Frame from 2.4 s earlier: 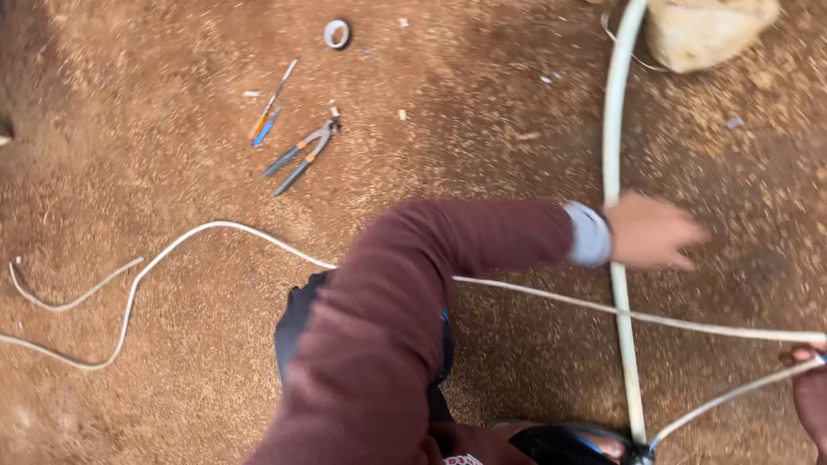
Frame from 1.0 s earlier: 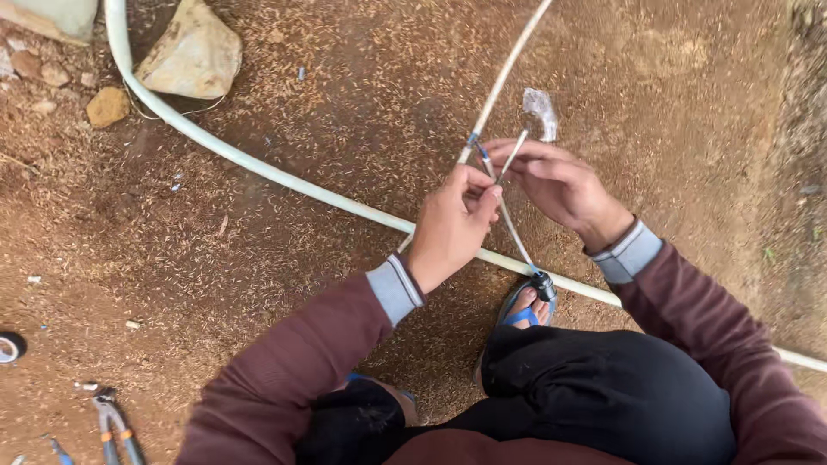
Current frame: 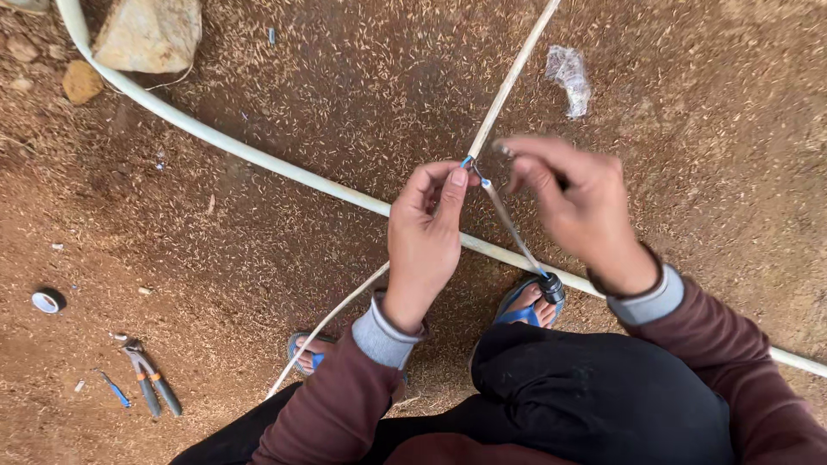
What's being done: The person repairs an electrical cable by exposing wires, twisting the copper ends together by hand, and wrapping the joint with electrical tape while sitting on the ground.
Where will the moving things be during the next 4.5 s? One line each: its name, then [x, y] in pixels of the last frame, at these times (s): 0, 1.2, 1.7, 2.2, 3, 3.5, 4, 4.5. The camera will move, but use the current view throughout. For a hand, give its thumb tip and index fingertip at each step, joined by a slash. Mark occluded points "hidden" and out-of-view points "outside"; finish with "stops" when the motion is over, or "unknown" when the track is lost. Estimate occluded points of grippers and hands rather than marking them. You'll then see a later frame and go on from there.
white electrical cable with black lamp socket: [469, 160] [466, 166] [469, 167] [486, 163] [488, 161] [488, 166] [497, 166] [497, 166]
screwdriver with orange handle: [514, 160] [601, 197] [601, 195] hidden hidden hidden hidden hidden
left hand: [460, 177]/[467, 174] [459, 179]/[465, 180] [464, 180]/[467, 180] [482, 179]/[480, 171] [488, 178]/[486, 166] [481, 176]/[488, 171] [486, 180]/[494, 173] [488, 179]/[491, 177]
right hand: [515, 163]/[501, 147] [502, 178]/[484, 159] [497, 180]/[483, 163] [512, 174]/[496, 165] [516, 166]/[501, 158] [503, 171]/[496, 160] [509, 169]/[506, 157] [508, 168]/[505, 159]

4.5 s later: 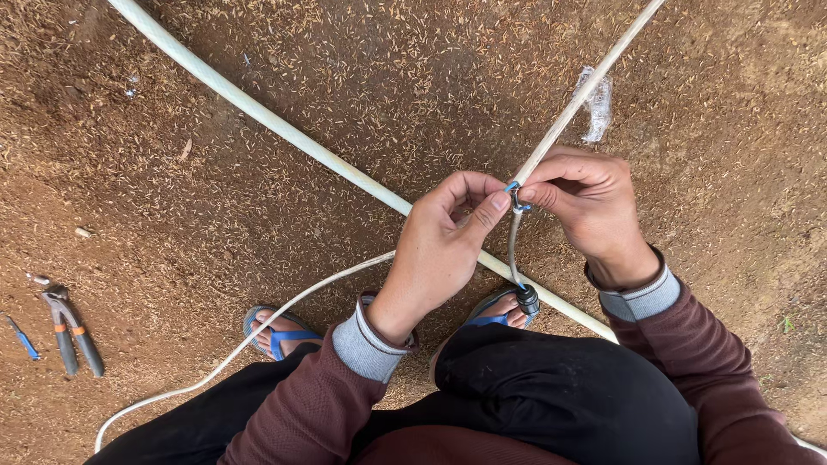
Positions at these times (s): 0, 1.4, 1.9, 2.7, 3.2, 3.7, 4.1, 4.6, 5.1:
white electrical cable with black lamp socket: [513, 187] [518, 180] [544, 192] [576, 207] [589, 215] [587, 216] [598, 222] [605, 215] [611, 213]
screwdriver with orange handle: hidden hidden [590, 222] hidden hidden hidden [563, 430] [515, 394] [522, 341]
left hand: [505, 200]/[506, 197] [507, 198]/[511, 186] [527, 209]/[537, 194] [568, 210]/[576, 201] [579, 224]/[587, 214] [575, 224]/[585, 212] [585, 231]/[595, 218] [586, 220]/[597, 208] [593, 222]/[607, 208]
right hand: [521, 191]/[521, 181] [529, 179]/[527, 171] [588, 243]/[579, 202] [590, 270]/[585, 239] [577, 272]/[583, 251] [575, 269]/[579, 251] [588, 261]/[594, 251] [575, 254]/[587, 254] [601, 257]/[617, 248]

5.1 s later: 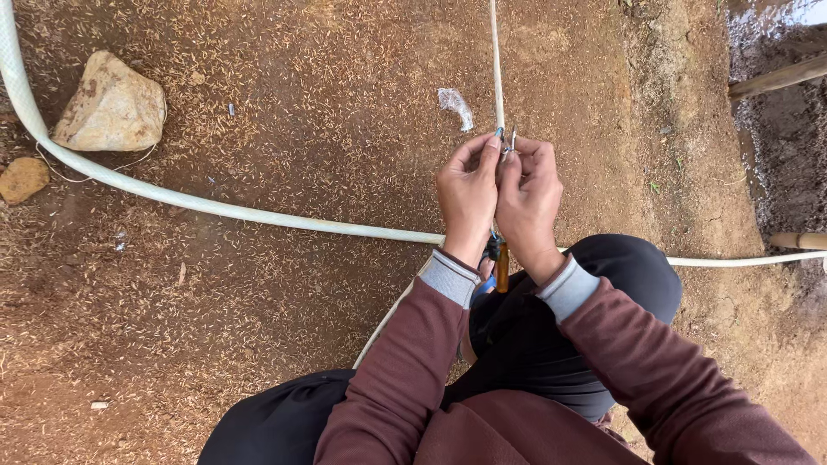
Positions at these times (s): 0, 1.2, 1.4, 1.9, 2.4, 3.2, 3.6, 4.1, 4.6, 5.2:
white electrical cable with black lamp socket: [500, 132] [499, 136] [497, 136] [485, 137] [483, 139] [467, 145] [454, 140] stops
screwdriver with orange handle: [504, 232] [554, 97] [552, 112] [542, 154] [533, 149] [503, 186] [495, 167] [481, 160] [493, 158] hidden
left hand: [495, 144]/[497, 136] [493, 142]/[494, 138] [492, 146]/[494, 139] [485, 147]/[483, 140] [481, 148]/[480, 142] [471, 157]/[469, 149] [457, 158]/[457, 159] [454, 157]/[451, 159] [453, 163]/[453, 165] [447, 162]/[446, 161]
right hand: [510, 153]/[515, 144] [523, 134]/[502, 131] [523, 137]/[508, 134] [505, 130]/[505, 144] [495, 139]/[494, 140] [478, 160]/[463, 162] [470, 155]/[459, 148] [464, 148]/[455, 135] [463, 150]/[460, 140] [458, 155]/[462, 142]

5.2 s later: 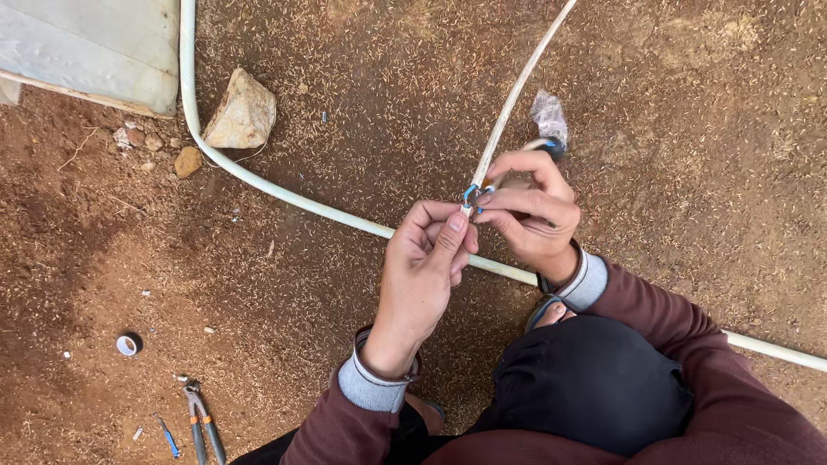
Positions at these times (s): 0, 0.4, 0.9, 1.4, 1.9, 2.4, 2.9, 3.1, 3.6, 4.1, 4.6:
white electrical cable with black lamp socket: [472, 191] [459, 187] [463, 186] [461, 186] [456, 187] [463, 190] [458, 186] [461, 186] [434, 192] [425, 199] [419, 200]
screwdriver with orange handle: hidden hidden hidden hidden hidden hidden [519, 208] [513, 218] [488, 242] [487, 243] [539, 229]
left hand: [460, 219]/[465, 216] [446, 213]/[449, 211] [446, 208]/[451, 207] [446, 207]/[453, 205] [446, 209]/[450, 204] [455, 212]/[457, 206] [447, 208]/[451, 195] [443, 211]/[451, 198] [418, 221]/[416, 204] [415, 215]/[404, 214] [414, 212]/[403, 212]
right hand: [480, 211]/[487, 198] [463, 204]/[472, 189] [459, 199]/[475, 196] [458, 196]/[477, 190] [468, 195]/[469, 188] [467, 198]/[485, 185] [489, 181]/[485, 146] [482, 189]/[471, 178] [450, 196]/[438, 193] [445, 206]/[439, 204] [440, 199]/[414, 180]

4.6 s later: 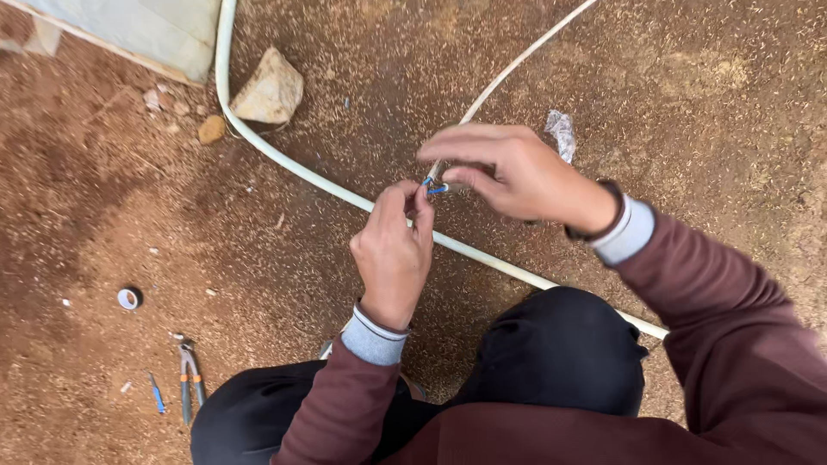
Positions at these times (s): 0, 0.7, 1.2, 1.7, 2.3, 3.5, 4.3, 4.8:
white electrical cable with black lamp socket: [429, 182] [426, 201] [419, 204] [424, 218] [429, 216] [381, 201] stops
left hand: [424, 192]/[413, 191] [420, 209]/[411, 206] [411, 209]/[407, 210] [413, 221]/[407, 219] [426, 229]/[420, 220] [370, 209]/[367, 211] [363, 212]/[372, 212] [368, 207]/[374, 202]
right hand: [448, 183]/[427, 163] [436, 217]/[424, 195] [432, 215]/[422, 197] [441, 225]/[430, 218] [440, 224]/[432, 221] [395, 207]/[389, 195] [394, 214]/[387, 205] [394, 211]/[387, 202]

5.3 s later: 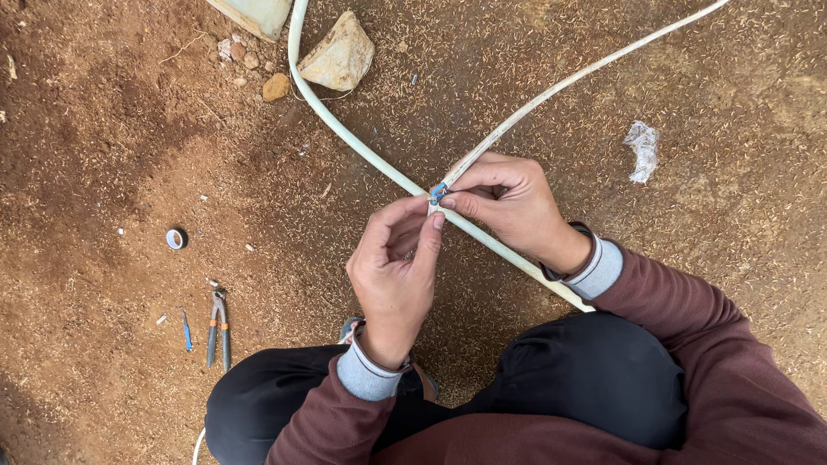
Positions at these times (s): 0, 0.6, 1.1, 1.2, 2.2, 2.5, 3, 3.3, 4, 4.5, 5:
white electrical cable with black lamp socket: [438, 192] [434, 190] [431, 190] [434, 187] [434, 186] [433, 184] [429, 196] [430, 213] [436, 212] [443, 213] [454, 215]
left hand: [439, 219]/[421, 198] [437, 212]/[421, 192] [431, 208]/[427, 198] [434, 207]/[429, 194] [436, 213]/[428, 196] [432, 208]/[434, 196] [425, 218]/[425, 206] [426, 238]/[420, 221] [431, 237]/[429, 221] [438, 236]/[435, 217] [453, 241]/[450, 235]
right hand: [450, 201]/[445, 192] [445, 199]/[441, 191] [441, 200]/[437, 189] [444, 196]/[440, 185] [445, 191]/[442, 180] [442, 189]/[440, 176] [481, 224]/[453, 207] [451, 237]/[436, 227] [449, 237]/[436, 224] [453, 237]/[438, 221] [463, 236]/[449, 224]

